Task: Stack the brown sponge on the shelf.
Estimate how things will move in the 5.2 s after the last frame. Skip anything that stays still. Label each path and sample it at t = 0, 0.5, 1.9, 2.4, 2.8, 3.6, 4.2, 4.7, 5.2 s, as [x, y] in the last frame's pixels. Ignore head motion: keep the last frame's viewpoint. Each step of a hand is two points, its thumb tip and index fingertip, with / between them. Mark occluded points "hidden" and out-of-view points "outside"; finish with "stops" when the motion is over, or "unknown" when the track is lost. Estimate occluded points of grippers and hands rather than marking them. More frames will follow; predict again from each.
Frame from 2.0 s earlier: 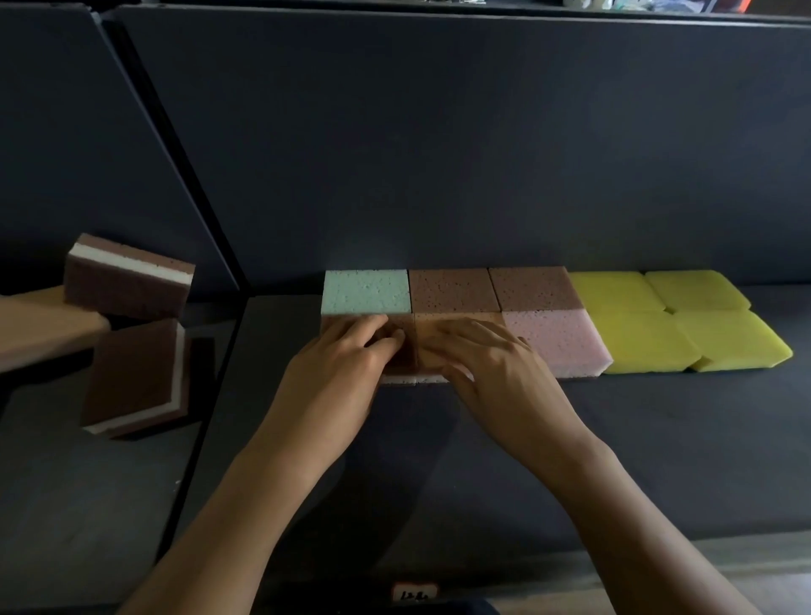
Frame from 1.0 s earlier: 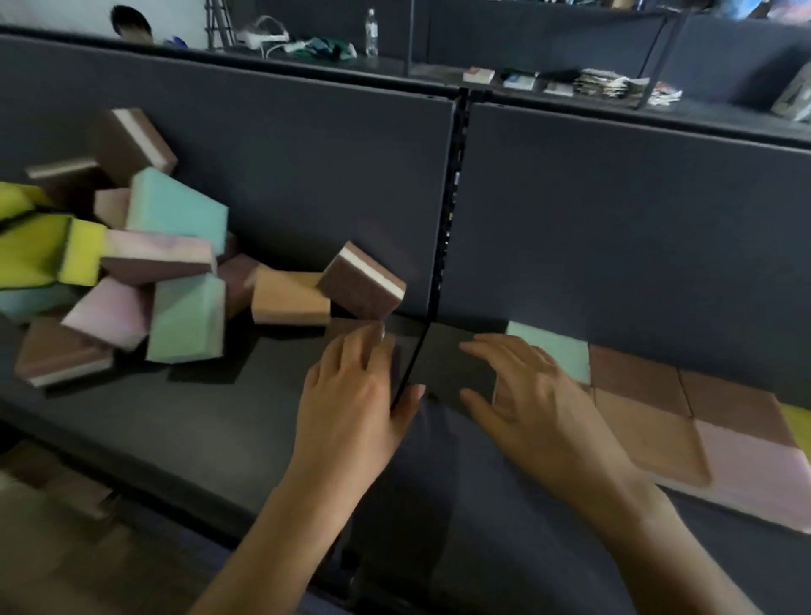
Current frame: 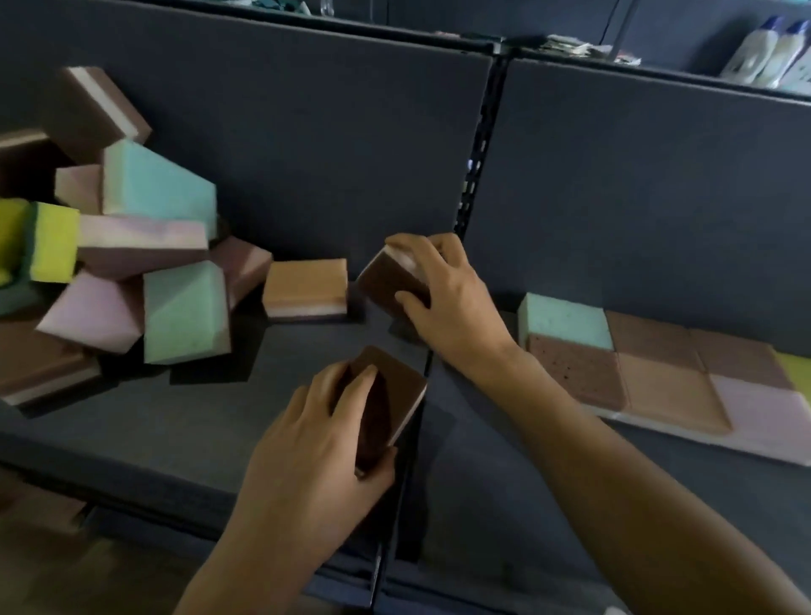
brown sponge with white stripe: [393, 283] [684, 371] [497, 352] [492, 372] stops
brown sponge with white stripe: [384, 401] [638, 490] [476, 444] [512, 450] [448, 453] stops
speckled brown sponge: [741, 359] [741, 359] [741, 359] [741, 359] [741, 359] [741, 359] outside [757, 365] [752, 360]
pitted brown sponge: [577, 374] [577, 374] [577, 374] [577, 374] [675, 425] [622, 414] [618, 407] [619, 405] [608, 384]
tan sponge with white base: [672, 397] [672, 397] [672, 397] [672, 397] [788, 449] [742, 436] [757, 436] [755, 433] [732, 409]
pink sponge: [764, 420] [764, 420] [764, 420] [764, 420] [764, 420] outside outside outside outside
left hand: [395, 465]/[375, 372] [647, 578]/[627, 459] [506, 515]/[489, 409] [585, 500]/[546, 405] [757, 508]/[718, 430] [779, 506]/[753, 451] [778, 449]/[746, 388] [771, 453]/[716, 402] [717, 449]/[705, 408]
right hand: [403, 296]/[392, 240] [710, 392]/[745, 331] [506, 358]/[500, 308] [582, 371]/[582, 321] [782, 432]/[773, 388] outside/[793, 428] [810, 404]/[799, 379] [785, 391]/[767, 356] [765, 433]/[753, 393]

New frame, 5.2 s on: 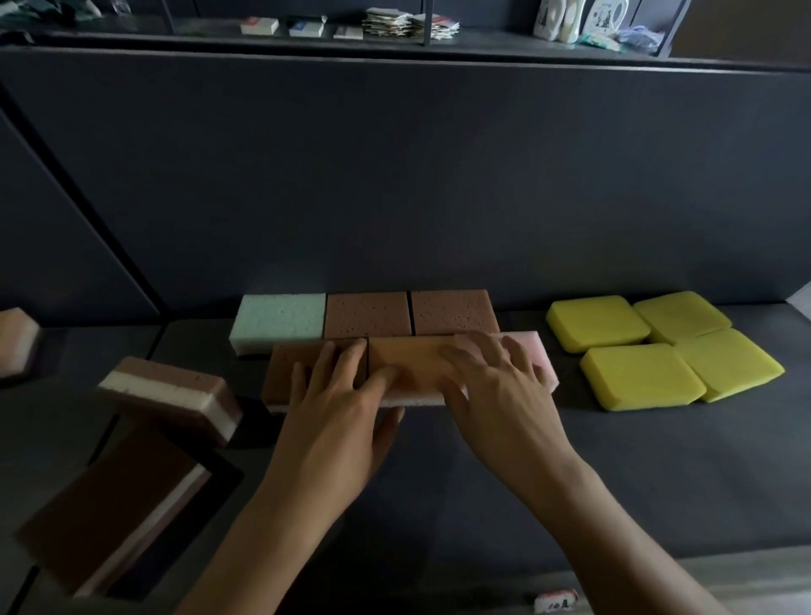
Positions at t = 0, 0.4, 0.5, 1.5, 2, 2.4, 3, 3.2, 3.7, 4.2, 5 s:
pitted brown sponge: [314, 374] [291, 380] [283, 382] [254, 376] [263, 374] stops
tan sponge with white base: [416, 369] [393, 376] [385, 378] [357, 371] stops
pink sponge: [517, 364] [497, 369] [489, 372] [456, 367] stops
bright yellow scouring sponge: [597, 322] [597, 322] [597, 322] [597, 322] [597, 322] [597, 322] [597, 322] [597, 322] [597, 322] [591, 315] [525, 317]
bright yellow scouring sponge: [641, 375] [641, 375] [641, 375] [641, 375] [641, 375] [641, 375] [641, 375] [641, 375] [641, 375] [654, 371] [555, 370]
bright yellow scouring sponge: [682, 314] [682, 314] [682, 314] [682, 314] [682, 314] [682, 314] [682, 314] [682, 314] [682, 314] [673, 316] [596, 312]
bright yellow scouring sponge: [729, 363] [729, 363] [729, 363] [729, 363] [729, 363] [729, 363] [729, 363] [729, 363] [729, 363] [720, 368] [641, 364]
left hand: [398, 415]/[398, 373] [390, 425]/[380, 382] [382, 430]/[371, 384] [348, 424]/[339, 374] [363, 426]/[359, 370] [361, 417]/[357, 367] [364, 392]/[362, 337] [369, 399]/[359, 346] [464, 400]/[450, 356] [704, 372]/[675, 324] [578, 367]/[573, 337]
right hand: [444, 385]/[439, 347] [425, 390]/[419, 355] [412, 396]/[409, 355] [376, 394]/[382, 349] [396, 400]/[395, 353] [412, 377]/[417, 338] [368, 365]/[376, 351] [386, 357]/[396, 335] [520, 355]/[512, 326] [735, 361]/[690, 310] [620, 352]/[593, 318]

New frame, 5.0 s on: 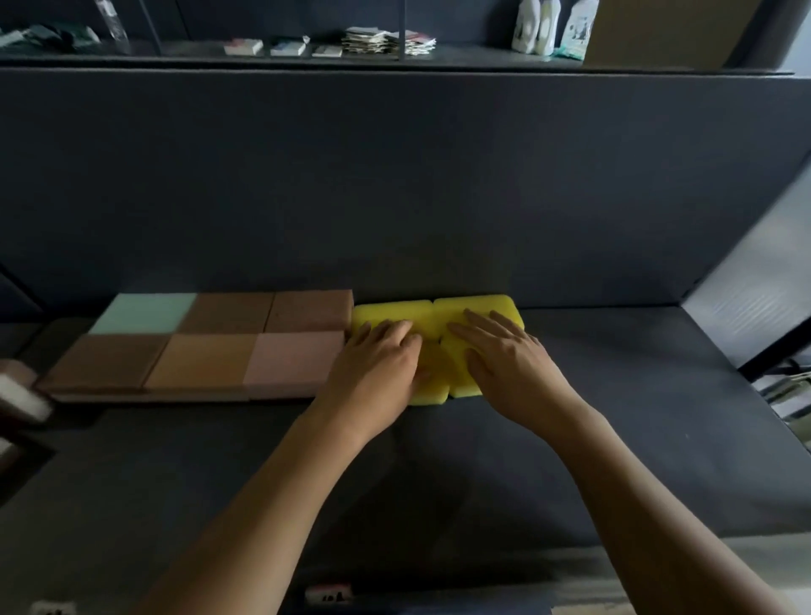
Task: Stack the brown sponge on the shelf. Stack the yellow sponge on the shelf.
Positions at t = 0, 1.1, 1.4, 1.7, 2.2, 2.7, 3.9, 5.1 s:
brown sponge with white stripe: [18, 391] [18, 391] [18, 391] [18, 391] [18, 391] [18, 391] [23, 377] [104, 356]
bright yellow scouring sponge: [405, 368] [385, 362] [376, 357] stops
left hand: [413, 363]/[420, 335] [354, 363]/[350, 313] [312, 347]/[320, 302] [338, 344]/[347, 304] [390, 354]/[395, 324] [170, 474]/[158, 436] outside outside
right hand: [467, 350]/[449, 317] [381, 390]/[381, 322] [362, 380]/[353, 320] [394, 353]/[386, 304] [457, 348]/[450, 315] [213, 450]/[199, 414] outside outside

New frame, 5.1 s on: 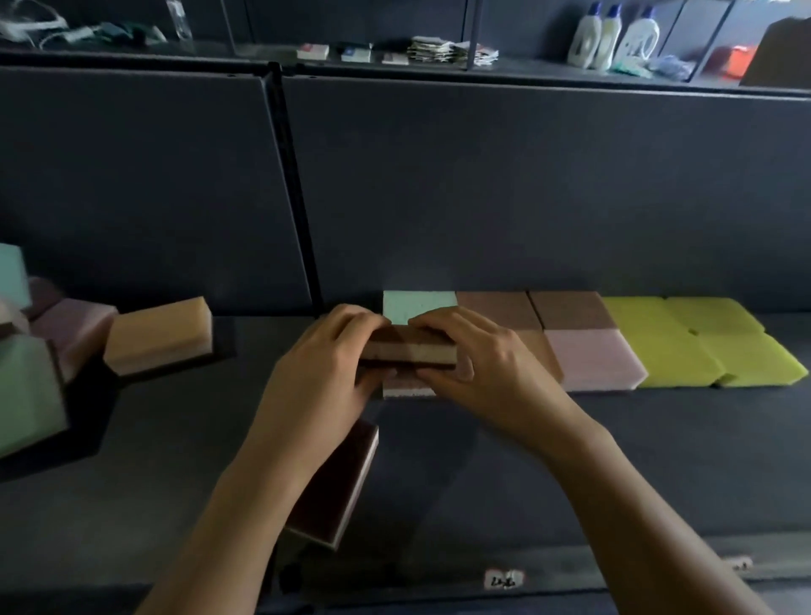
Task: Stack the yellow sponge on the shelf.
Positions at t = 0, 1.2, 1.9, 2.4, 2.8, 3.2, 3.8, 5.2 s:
brown sponge with white stripe: [408, 349] [541, 316] [586, 295] [591, 300] [589, 299] stops
left hand: [389, 372]/[388, 326] [543, 337]/[550, 283] [597, 312]/[601, 262] [595, 318]/[601, 270] [581, 327]/[596, 283] [565, 330]/[585, 279] [553, 314]/[581, 277] [407, 447]/[384, 400]
right hand: [418, 371]/[412, 324] [557, 347]/[560, 272] [638, 324]/[624, 293] [631, 327]/[614, 304] [635, 325]/[618, 308] [626, 325]/[634, 275] [615, 321]/[621, 279] [431, 413]/[409, 361]

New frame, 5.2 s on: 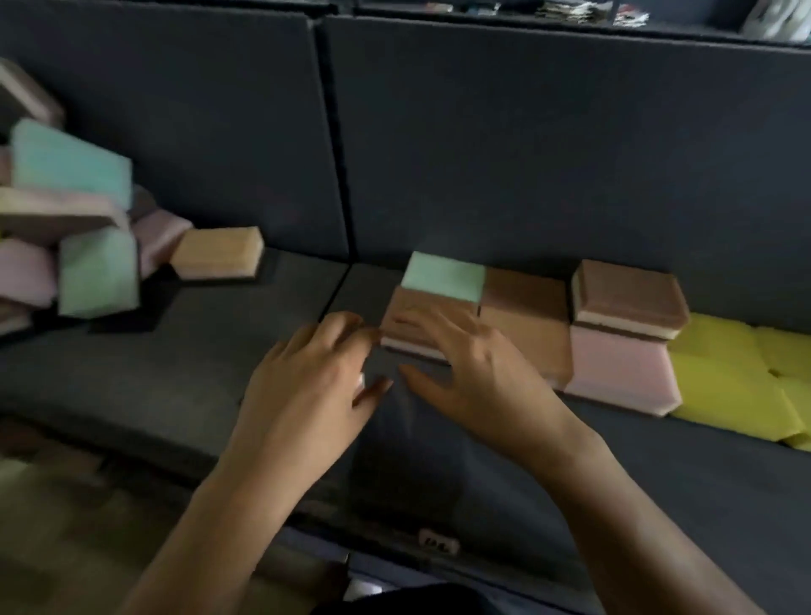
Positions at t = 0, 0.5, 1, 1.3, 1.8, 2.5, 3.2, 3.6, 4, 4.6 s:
brown sponge with white stripe: hidden [343, 385] [383, 386] [428, 379] [478, 356] [487, 358] [509, 306] [529, 288] [533, 282] [531, 280]
left hand: [379, 394]/[369, 345] [321, 439]/[294, 352] [359, 443]/[363, 336] [411, 418]/[421, 326] [454, 392]/[470, 312] [474, 404]/[493, 319] [504, 335]/[522, 277] [530, 307]/[553, 257] [527, 298]/[547, 256] [520, 295]/[551, 266]
right hand: [404, 367]/[397, 313] [332, 400]/[316, 333] [372, 420]/[363, 331] [427, 416]/[426, 318] [492, 385]/[505, 318] [499, 401]/[515, 313] [589, 329]/[604, 276] [599, 323]/[603, 270] stops

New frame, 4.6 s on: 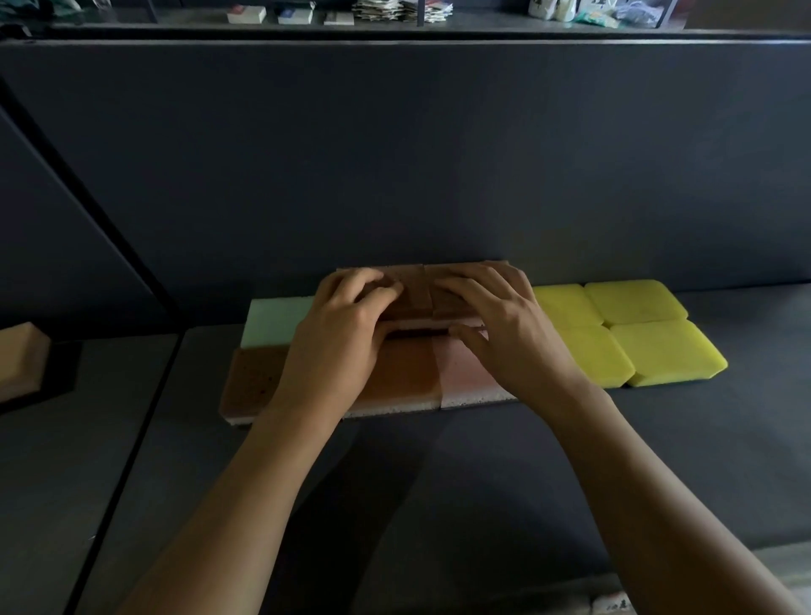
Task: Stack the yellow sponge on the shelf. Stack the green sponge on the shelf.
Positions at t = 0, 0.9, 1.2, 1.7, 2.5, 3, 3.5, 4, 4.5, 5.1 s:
yellow-orange sponge: [20, 361] [20, 361] [20, 361] [20, 361] [7, 367] [47, 363] [276, 365] [398, 403] [370, 434] [335, 404]
mint green sponge: outside outside outside outside outside outside [79, 485] [283, 509] [285, 525] [285, 525]
left hand: [371, 321]/[392, 283] [369, 354]/[355, 315] [224, 437]/[209, 406] outside outside outside [21, 571]/[26, 490] [246, 593]/[273, 505] [289, 555]/[271, 399] [288, 485]/[295, 384]
right hand: [456, 326]/[443, 279] [422, 356]/[420, 314] [275, 433]/[261, 378] outside outside outside [197, 442]/[192, 361] [349, 487]/[353, 400] [328, 519]/[337, 418] [326, 468]/[327, 380]

